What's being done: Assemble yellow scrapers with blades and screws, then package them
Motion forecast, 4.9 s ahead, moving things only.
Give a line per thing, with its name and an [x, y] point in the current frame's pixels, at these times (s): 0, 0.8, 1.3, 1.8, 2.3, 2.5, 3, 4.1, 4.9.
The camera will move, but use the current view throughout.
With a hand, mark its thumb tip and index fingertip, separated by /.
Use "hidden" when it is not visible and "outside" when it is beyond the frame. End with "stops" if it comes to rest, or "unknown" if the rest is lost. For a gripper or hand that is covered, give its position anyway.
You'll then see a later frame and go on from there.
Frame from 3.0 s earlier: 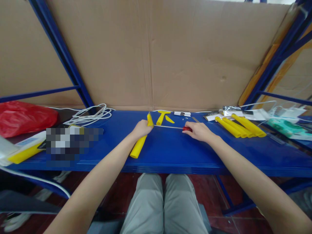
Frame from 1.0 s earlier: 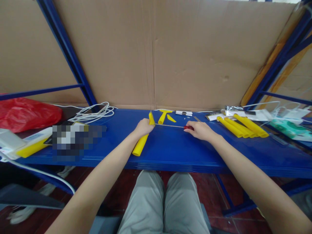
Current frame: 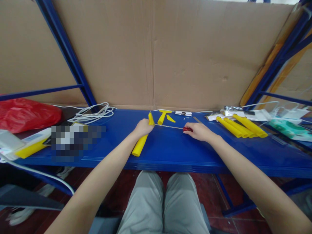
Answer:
yellow scraper with long handle: [144, 136] [145, 136] [145, 136] [145, 136] [145, 136] [145, 136] [144, 130] [151, 129] [151, 129]
red-handled screwdriver: [178, 128] [179, 128] [179, 128] [179, 128] [180, 127] [187, 126] [195, 126] stops
left hand: [152, 126]/[152, 128] [152, 126]/[151, 127] [152, 126]/[152, 127] [152, 126]/[153, 128] [153, 126]/[153, 128] [153, 126]/[153, 128] [154, 121]/[153, 121] [163, 128]/[166, 121] [163, 129]/[166, 122]
right hand: [184, 131]/[186, 131] [184, 131]/[185, 130] [184, 130]/[184, 130] [184, 131]/[184, 130] [186, 130]/[186, 129] [192, 129]/[191, 128] [201, 127]/[200, 127] [188, 120]/[183, 119] [193, 119]/[187, 117]

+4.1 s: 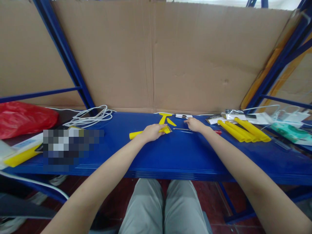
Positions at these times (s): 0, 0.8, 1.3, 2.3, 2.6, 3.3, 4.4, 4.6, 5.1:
yellow scraper with long handle: [151, 133] [151, 133] [151, 133] [159, 137] [160, 140] stops
small metal screw: hidden hidden hidden [189, 125] [188, 125] [188, 122] [169, 130] stops
left hand: [164, 132]/[167, 125] [163, 133]/[166, 125] [164, 133]/[166, 125] [172, 136]/[169, 134] [173, 139]/[168, 138] [173, 139]/[168, 138] [170, 139]/[169, 138] stops
right hand: [189, 123]/[183, 122] [194, 123]/[188, 120] [192, 123]/[189, 123] [190, 124]/[189, 126] [189, 124]/[189, 125] [189, 122]/[188, 124] [168, 130]/[171, 132] stops

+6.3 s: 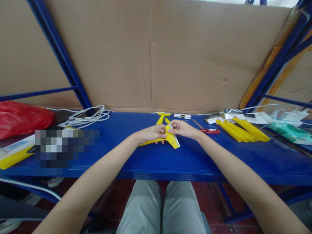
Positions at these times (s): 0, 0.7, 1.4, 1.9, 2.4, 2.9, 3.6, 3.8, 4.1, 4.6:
yellow scraper with long handle: [157, 139] [158, 139] [158, 139] [158, 139] [157, 138] [157, 139] [160, 141] [157, 137] [141, 126] [137, 132]
left hand: [169, 137]/[168, 134] [172, 134]/[169, 135] [172, 134]/[170, 134] [171, 134]/[169, 134] [169, 133]/[168, 134] [167, 138]/[168, 134] [174, 138]/[174, 130] [169, 129]/[169, 123] [147, 116]/[146, 111] [143, 121]/[140, 117]
right hand: [168, 131]/[170, 128] [168, 133]/[173, 132] [169, 126]/[173, 130] [168, 126]/[172, 130] [165, 130]/[169, 130] [165, 130]/[169, 129] [171, 126]/[174, 126] [177, 120]/[176, 120] [190, 117]/[190, 118] [202, 132]/[203, 131]

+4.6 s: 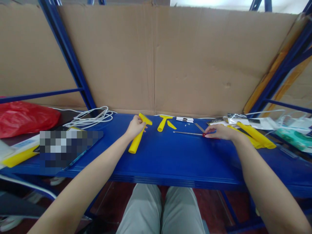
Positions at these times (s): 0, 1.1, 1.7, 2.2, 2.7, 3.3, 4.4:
red-handled screwdriver: [196, 135] [179, 128] stops
left hand: [145, 124]/[142, 119] [153, 126]/[148, 122] stops
right hand: [205, 136]/[205, 135] [185, 132]/[186, 131] [185, 133]/[186, 131] [185, 134]/[185, 133] [182, 135]/[184, 137] stops

